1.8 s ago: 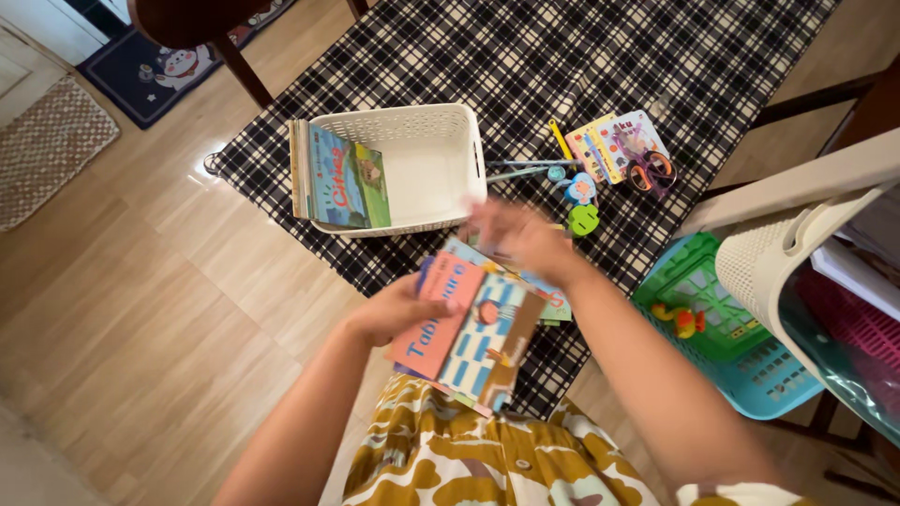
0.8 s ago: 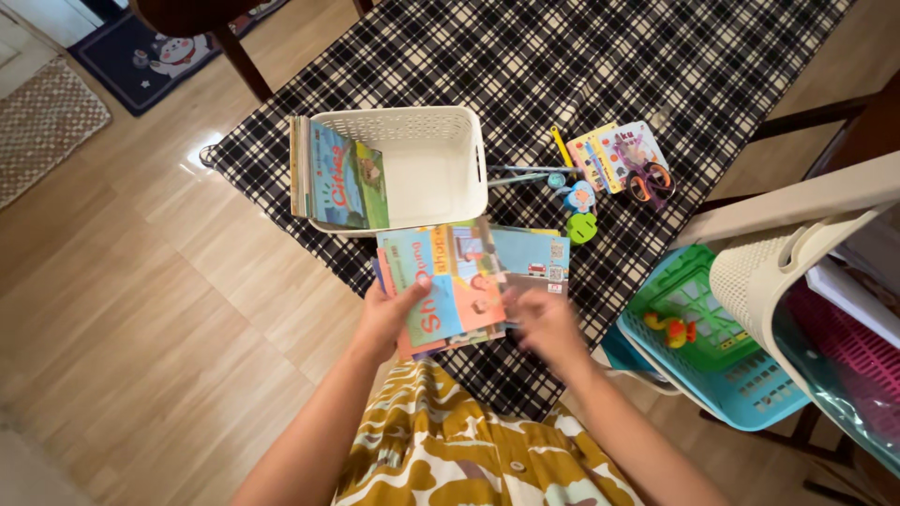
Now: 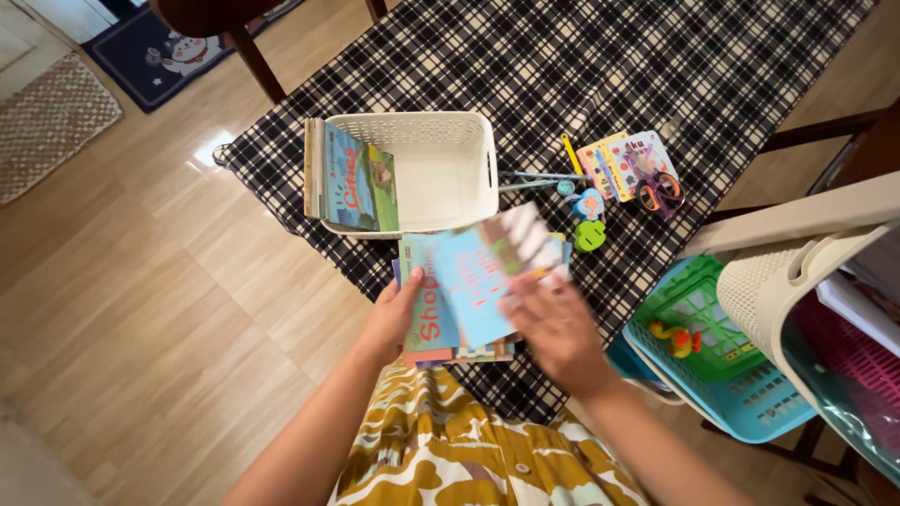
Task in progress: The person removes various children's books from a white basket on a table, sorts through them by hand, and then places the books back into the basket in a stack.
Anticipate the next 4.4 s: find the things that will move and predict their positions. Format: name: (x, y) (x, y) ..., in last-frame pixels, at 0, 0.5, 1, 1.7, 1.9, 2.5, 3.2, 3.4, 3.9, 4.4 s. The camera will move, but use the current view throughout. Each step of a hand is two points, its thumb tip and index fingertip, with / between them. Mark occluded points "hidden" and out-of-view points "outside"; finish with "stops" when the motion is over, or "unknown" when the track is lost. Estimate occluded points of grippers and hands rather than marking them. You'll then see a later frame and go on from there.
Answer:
stack of children's books: (443, 309) (445, 320) (420, 318) (457, 340) (438, 323) (429, 309) (428, 307) (442, 312) (439, 317) (431, 320)
Shopping book: (429, 302) (432, 269) (402, 262) hidden hidden hidden hidden hidden hidden hidden
Traffic Lights book: (495, 274) (450, 322) (421, 321) hidden hidden hidden hidden hidden hidden hidden
Go Fishing book: hidden (520, 261) (542, 277) (470, 348) (442, 331) (435, 312) hidden hidden hidden hidden
blue rainbow book: hidden hidden (486, 289) (486, 289) (520, 286) (533, 273) (437, 303) (449, 307) hidden hidden
Blue Ocean book: hidden hidden hidden hidden hidden hidden (558, 267) (526, 304) (463, 324) (450, 329)
Ear Song book: hidden hidden hidden hidden hidden hidden hidden (504, 244) (525, 267) (588, 320)
left hand: (418, 275)/(432, 278) (432, 311)/(433, 303) (401, 301)/(405, 296) (443, 303)/(448, 302) (427, 313)/(426, 302) (413, 290)/(413, 284) (408, 290)/(408, 279) (422, 286)/(425, 283) (416, 304)/(419, 293) (409, 306)/(409, 293)
right hand: (537, 314)/(508, 293) (493, 318)/(497, 294) (573, 289)/(574, 277) (503, 310)/(496, 316) (531, 253)/(563, 214) (574, 276)/(571, 272) (605, 247)/(601, 239) (521, 286)/(515, 275) (553, 283)/(574, 265) (604, 282)/(604, 275)

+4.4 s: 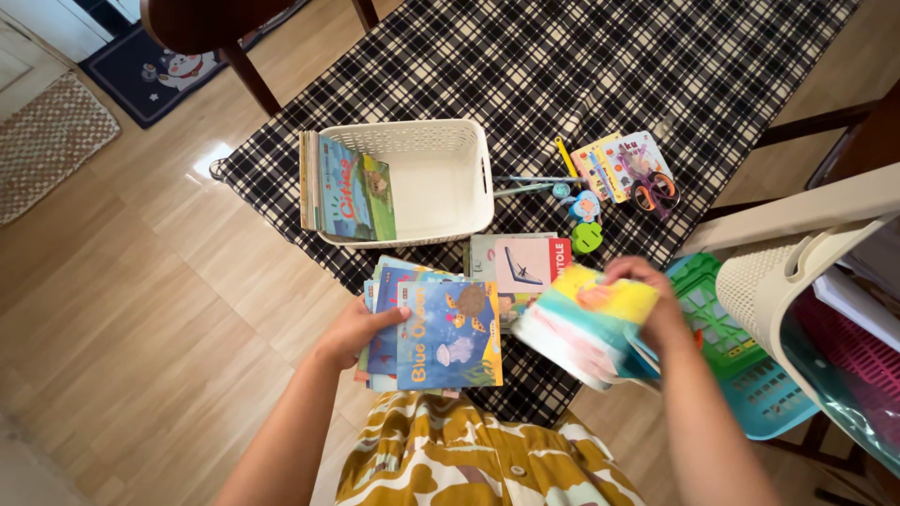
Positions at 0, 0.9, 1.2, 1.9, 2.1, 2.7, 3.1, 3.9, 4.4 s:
stack of children's books: (429, 326) (436, 314) (412, 317) (414, 322) (418, 321) (417, 321) (425, 323) (425, 331) (423, 318)
Ear Song book: (586, 323) (449, 308) (416, 316) (417, 322) (420, 320) hidden hidden hidden hidden
pink Gantole flashcard: (533, 263) (533, 263) (537, 262) (599, 245) stops
My Family book: (495, 270) (495, 270) (495, 270) (532, 268) (563, 284) (424, 325) (435, 326) hidden hidden
blue and white Good book: hidden hidden hidden hidden (487, 263) (528, 275) (525, 309) (433, 333) (423, 329)
Jimmy book: hidden hidden hidden hidden hidden hidden (509, 245) (575, 295) (492, 303)
left hand: (407, 313)/(407, 299) (412, 300)/(412, 291) (383, 304)/(390, 300) (393, 305)/(395, 304) (396, 302)/(399, 301) (397, 309)/(397, 303) (407, 299)/(412, 301) (404, 325)/(406, 317) (411, 298)/(418, 299)
right hand: (602, 285)/(602, 278) (540, 306)/(534, 286) (560, 271)/(567, 261) (560, 284)/(565, 277) (594, 263)/(588, 256) (552, 292)/(565, 279) (567, 280)/(555, 260) (606, 283)/(607, 270) (549, 282)/(532, 281)

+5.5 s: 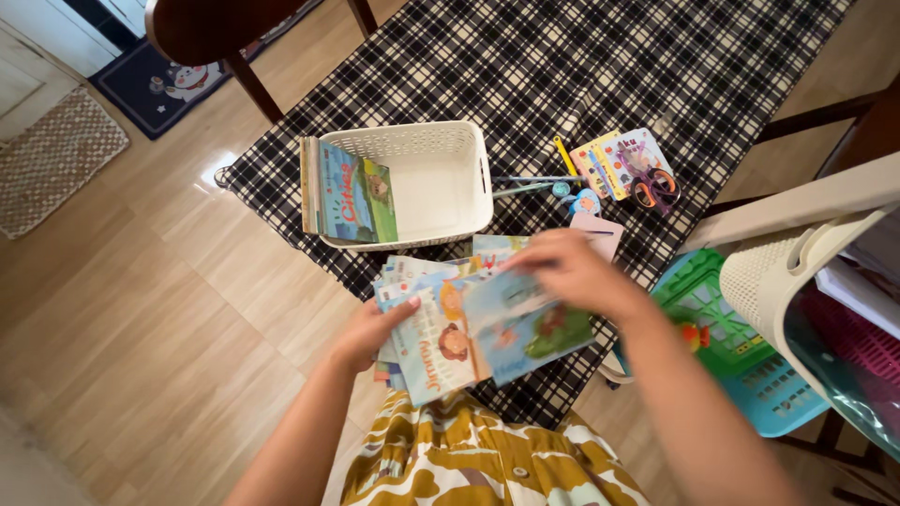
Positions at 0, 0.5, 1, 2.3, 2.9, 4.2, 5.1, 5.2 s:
stack of children's books: (433, 329) (436, 328) (443, 335) (421, 335) (434, 331) (411, 326) (435, 337) (433, 337)
Help! book: (529, 322) (467, 333) (447, 345) (448, 393) hidden hidden hidden hidden
Weekend book: (495, 253) (495, 253) (495, 253) (422, 337) (397, 330) hidden hidden hidden
Time for a Bath book: hidden hidden hidden (540, 276) (475, 337) (419, 323) (409, 293) (407, 293)
green Hot Summer book: hidden hidden hidden (480, 271) (480, 271) (582, 261) (440, 348) (438, 348)
dark My Schoolbag book: hidden hidden hidden hidden hidden (527, 247) (555, 233) (559, 232)
left hand: (415, 303)/(419, 301) (411, 300)/(421, 301) (424, 315)/(428, 305) (404, 325)/(408, 318) (410, 299)/(423, 301) (389, 311)/(391, 303) (413, 326)/(419, 315) (410, 324)/(416, 314)
right hand: (534, 275)/(511, 268) (511, 275)/(517, 248) (519, 279)/(522, 276) (563, 289)/(563, 278) (489, 300)/(477, 280) (625, 271)/(623, 265) (572, 260)/(594, 245) (584, 258)/(584, 246)

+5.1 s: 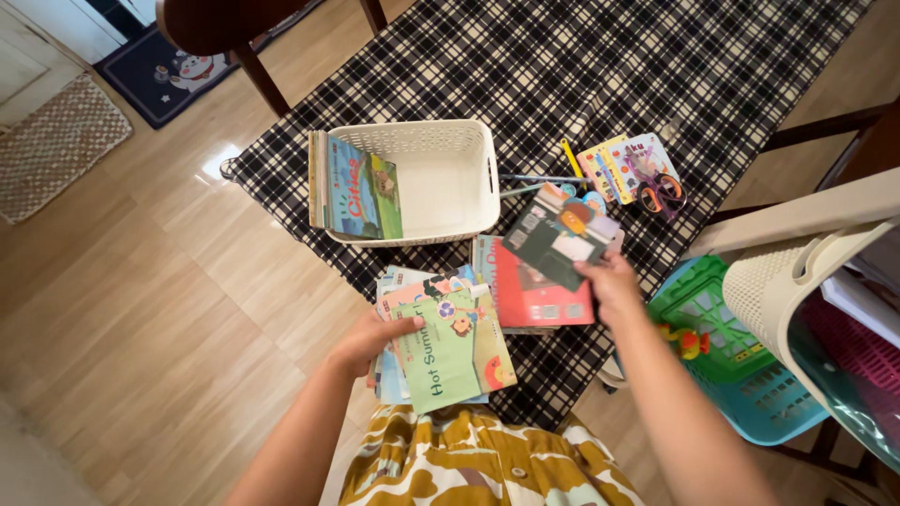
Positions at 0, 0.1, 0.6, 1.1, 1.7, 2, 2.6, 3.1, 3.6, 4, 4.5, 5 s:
stack of children's books: (440, 337) (438, 337) (434, 330) (436, 330) (516, 284) (537, 268) (537, 263) (479, 214) (393, 184) stops
dark My Schoolbag book: (561, 236) (566, 235) (547, 292) (523, 307) (517, 298) (536, 279) (511, 247) (486, 213) (405, 182) stops
red A Picture book: (541, 292) (549, 294) (543, 287) (542, 293) (540, 301) (540, 301) (540, 301) (540, 301) (539, 287) (517, 320) (486, 289) (427, 306)
Rainy Day book: (485, 267) (485, 267) (485, 267) (485, 267) (485, 267) (485, 267) (485, 267) (485, 267) (485, 267) (485, 267) (485, 267) (544, 270)
left hand: (419, 325)/(424, 315) (416, 323)/(421, 313) (413, 313)/(418, 302) (420, 308)/(425, 299) (491, 286)/(475, 251) (514, 288)/(483, 238) (507, 286)/(505, 239) (445, 209)/(415, 172) (396, 191)/(394, 178) (510, 306)/(488, 250) (468, 291)/(480, 288) (415, 302)/(419, 297)
right hand: (578, 263)/(600, 249) (590, 261)/(590, 249) (585, 280)/(586, 273) (562, 285)/(559, 275) (538, 304)/(541, 267) (542, 292)/(545, 270) (541, 293)/(546, 270) (521, 263)/(537, 220) (572, 280)/(589, 257) (549, 300)/(538, 280) (479, 350)/(487, 328) (561, 291)/(563, 283)

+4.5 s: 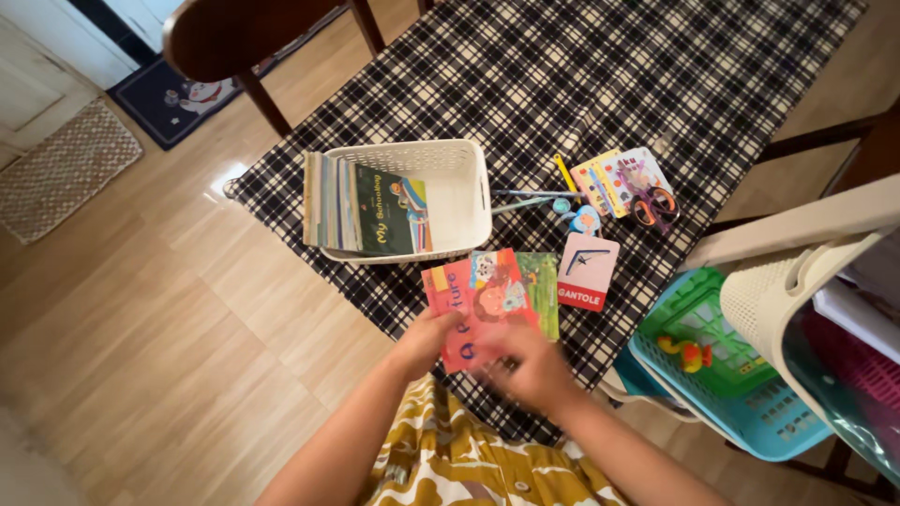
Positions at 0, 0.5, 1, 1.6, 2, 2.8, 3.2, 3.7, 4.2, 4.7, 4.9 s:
red A Picture book: (481, 308) (424, 324) (410, 325) (382, 322) (394, 313) (446, 313) (483, 313) (406, 279) (336, 249) (325, 256) (319, 258)
Rainy Day book: (537, 288) (536, 289) (461, 322) (429, 323) (421, 330) hidden hidden hidden (387, 236) (385, 239) (377, 239)
Winter book: hidden hidden (526, 293) (525, 281) (481, 306) (491, 305) (495, 309) (486, 287) (450, 259) (434, 267) (428, 270)
green Kacang Polong flashcard: hidden hidden hidden hidden hidden hidden hidden hidden (580, 265) (593, 279) (631, 302)
left hand: (464, 309)/(477, 306) (413, 320)/(417, 315) (441, 325)/(441, 314) (413, 312)/(414, 309) (433, 325)/(434, 312) (461, 320)/(468, 302) (452, 328)/(464, 308) (457, 306)/(466, 282) (388, 260)/(388, 247) (375, 266)/(375, 255) (369, 269)/(369, 257)
right hand: (473, 369)/(481, 347) (558, 310)/(561, 301) (538, 319)/(534, 319) (566, 306)/(565, 295) (520, 325)/(524, 314) (547, 287)/(533, 279) (564, 283)/(536, 286) (524, 322)/(531, 278) (611, 273)/(613, 271) (593, 288)/(611, 270) (638, 312)/(646, 295)

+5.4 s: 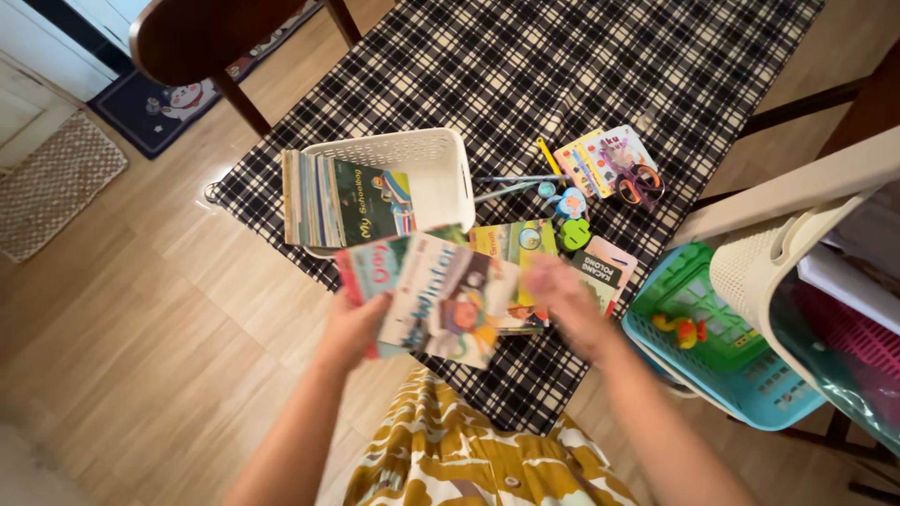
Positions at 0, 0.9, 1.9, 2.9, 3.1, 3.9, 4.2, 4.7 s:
red A Picture book: (349, 281) (378, 285) hidden hidden hidden hidden hidden hidden
Winter book: (447, 301) (410, 346) hidden hidden hidden hidden hidden hidden
Big and Small book: (515, 246) (451, 299) (376, 297) hidden hidden hidden hidden hidden
Merry Christmas book: (520, 316) (520, 316) (413, 311) (353, 292) (347, 290) hidden hidden hidden
I Get It book: hidden hidden (506, 286) (422, 313) (414, 315) (395, 337) hidden hidden
Sports Meet book: hidden hidden hidden (528, 274) (552, 252) (437, 312) hidden hidden
I'm the King book: hidden hidden hidden hidden (501, 278) (492, 294) (462, 303) (414, 304)
dark blue book: hidden hidden hidden (494, 315) (494, 315) (494, 315) (494, 315) (510, 285)
left hand: (387, 294)/(388, 280) (404, 309)/(406, 299) (398, 320)/(394, 304) (390, 330)/(388, 316) (382, 330)/(383, 318) (395, 330)/(389, 309) (409, 326)/(413, 313) (366, 331)/(369, 315)
right hand: (532, 284)/(547, 254) (516, 308)/(510, 298) (521, 302)/(542, 297) (550, 294)/(560, 285) (581, 276)/(581, 274) (542, 303)/(528, 292) (498, 344)/(472, 326) (527, 300)/(540, 290)

